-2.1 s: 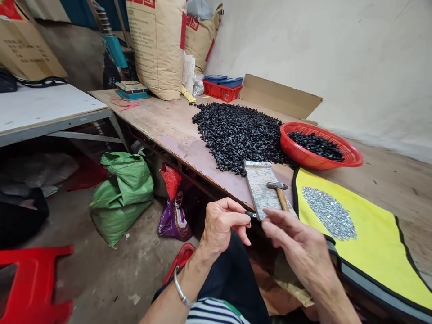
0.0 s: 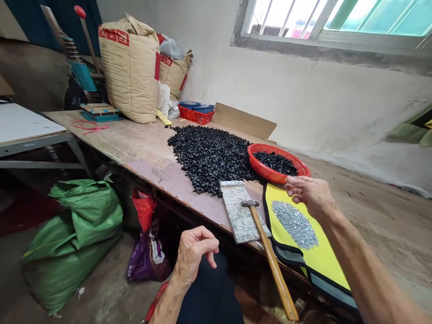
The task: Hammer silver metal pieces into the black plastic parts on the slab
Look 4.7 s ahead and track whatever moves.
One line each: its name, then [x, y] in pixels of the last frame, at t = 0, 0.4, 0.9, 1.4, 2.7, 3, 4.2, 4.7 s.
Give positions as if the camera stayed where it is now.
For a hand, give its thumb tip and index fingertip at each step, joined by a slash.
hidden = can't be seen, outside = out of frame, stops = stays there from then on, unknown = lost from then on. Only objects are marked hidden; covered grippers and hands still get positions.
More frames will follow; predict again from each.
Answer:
small black plastic part: hidden hidden hidden hidden [229, 231] [237, 237] [235, 247] [235, 250]
tiny silver metal piece: hidden hidden hidden hidden hidden [290, 238] [238, 245] [238, 249]
left hand: [217, 239]/[215, 245] [191, 206]/[194, 200] [198, 193]/[200, 185] [198, 194]/[198, 193] [234, 233]/[227, 233] [242, 241]/[236, 237] [239, 250]/[234, 248] [239, 255]/[236, 253]
right hand: [285, 177]/[287, 181] [283, 223]/[285, 227] [281, 228]/[283, 229] [292, 221]/[293, 222] [310, 226]/[308, 229] [294, 236]/[293, 234] [242, 247]/[244, 251] [239, 251]/[243, 252]

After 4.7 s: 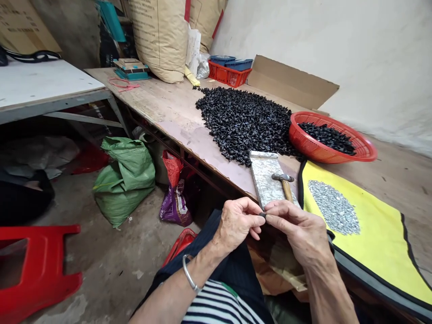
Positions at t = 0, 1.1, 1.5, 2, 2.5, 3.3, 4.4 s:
wooden-handled hammer: [288, 195] [288, 195] [288, 195] [295, 221] [303, 226] [304, 219] [304, 218]
small black plastic part: [263, 214] [276, 208] [272, 208] [262, 195] [260, 192] stops
tiny silver metal piece: [265, 213] [278, 208] [276, 208] [265, 196] [263, 194] [263, 192] hidden
left hand: [267, 219]/[263, 216] [284, 211]/[277, 209] [277, 209]/[269, 207] [266, 196]/[261, 195] [263, 194]/[260, 192] stops
right hand: [267, 215]/[270, 217] [278, 208]/[283, 210] [280, 206]/[279, 208] [286, 208]/[295, 211] [294, 218]/[294, 226] [304, 228]/[301, 215] [303, 230]/[305, 209]

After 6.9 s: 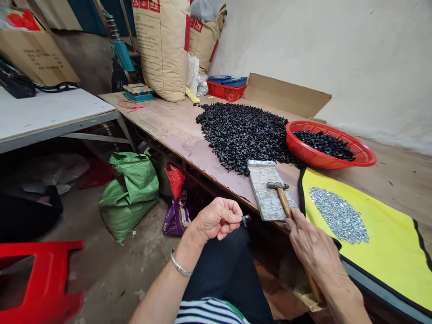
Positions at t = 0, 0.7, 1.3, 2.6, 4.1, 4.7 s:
wooden-handled hammer: [290, 219] [296, 228] stops
small black plastic part: [245, 219] [255, 240] [258, 240] [256, 240] [249, 233] [262, 208]
tiny silver metal piece: [247, 218] [257, 240] [259, 240] hidden [251, 234] [263, 208]
left hand: [243, 220]/[238, 219] [246, 240]/[246, 247] [249, 236]/[249, 252] [258, 241]/[252, 235] [247, 230]/[243, 231] [265, 213]/[257, 208]
right hand: [290, 219]/[286, 215] [262, 241]/[255, 237] [257, 245]/[258, 235] [262, 237]/[260, 252] [258, 235]/[252, 243] [291, 231]/[296, 230]

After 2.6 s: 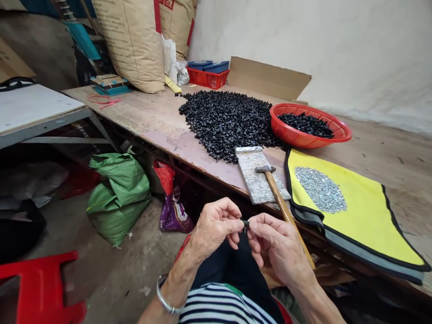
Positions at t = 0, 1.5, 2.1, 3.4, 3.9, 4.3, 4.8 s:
wooden-handled hammer: [283, 206] [283, 206] [283, 205] [311, 208] [281, 215] [281, 208] [276, 195]
small black plastic part: [246, 224] [239, 219] [250, 193] [249, 188] [248, 188] [240, 189] [231, 212]
tiny silver metal piece: hidden [241, 219] [252, 193] [251, 187] [246, 188] [242, 188] [233, 211]
left hand: [248, 225]/[242, 220] [237, 216]/[234, 218] [253, 197]/[245, 194] [255, 189]/[246, 189] [253, 191]/[245, 189] [243, 192]/[236, 189] [230, 215]/[226, 210]
right hand: [251, 221]/[251, 235] [248, 219]/[243, 227] [278, 210]/[283, 208] [301, 231]/[302, 208] [289, 229]/[289, 213] [278, 206]/[278, 195] [272, 203]/[270, 203]

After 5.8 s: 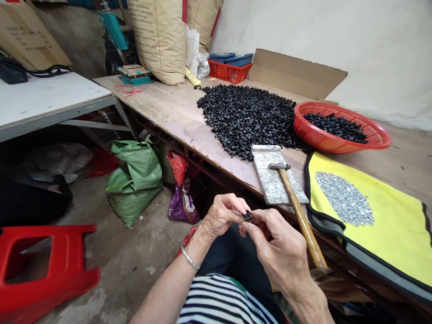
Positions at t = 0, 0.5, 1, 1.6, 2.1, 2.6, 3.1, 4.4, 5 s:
small black plastic part: hidden hidden hidden hidden hidden hidden hidden [257, 153] [259, 195]
tiny silver metal piece: hidden hidden hidden hidden hidden hidden hidden [313, 190] [271, 207]
left hand: [247, 220]/[243, 213] [248, 221]/[243, 214] [251, 224]/[246, 216] [252, 223]/[249, 216] [245, 221]/[243, 214] [254, 199]/[253, 195] [247, 151]/[249, 149] [261, 153]/[257, 150] [261, 201]/[258, 189]
right hand: [250, 222]/[249, 221] [251, 221]/[248, 218] [255, 221]/[252, 222] [256, 214]/[256, 228] [252, 214]/[252, 227] [357, 111]/[346, 124] [336, 190]/[331, 193] [315, 186]/[316, 194] [278, 204]/[275, 215]

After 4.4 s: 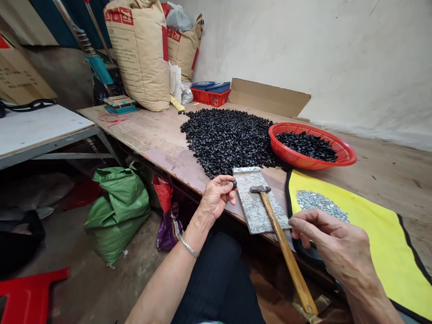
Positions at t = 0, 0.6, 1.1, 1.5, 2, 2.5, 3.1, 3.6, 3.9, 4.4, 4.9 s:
wooden-handled hammer: [281, 238] [281, 238] [281, 238] [281, 238] [281, 238] [281, 238] [281, 238] [281, 238] [279, 233] [293, 248] [289, 251]
small black plastic part: [234, 184] [238, 232] [240, 247] [237, 249] [238, 254] [237, 251] [236, 249] [239, 238] [245, 221] [246, 218] [245, 218]
tiny silver metal piece: [290, 221] [250, 247] [243, 248] [240, 248] [241, 253] [240, 251] [238, 249] [243, 239] [248, 221] [248, 219] [248, 218]
left hand: [237, 184]/[234, 180] [239, 239]/[237, 225] [246, 251]/[238, 243] [245, 253]/[238, 248] [244, 258]/[239, 256] [241, 254]/[240, 251] [240, 251]/[238, 249] [242, 239]/[239, 237] [250, 223]/[244, 221] [250, 218]/[245, 218] [250, 218]/[245, 218]
right hand: [291, 218]/[294, 225] [255, 243]/[255, 255] [247, 247]/[248, 255] [244, 248]/[246, 252] [242, 254]/[243, 251] [241, 252]/[245, 251] [240, 252]/[244, 249] [263, 237]/[265, 231] [272, 229]/[275, 219] [281, 244]/[288, 253] [290, 261]/[286, 245]

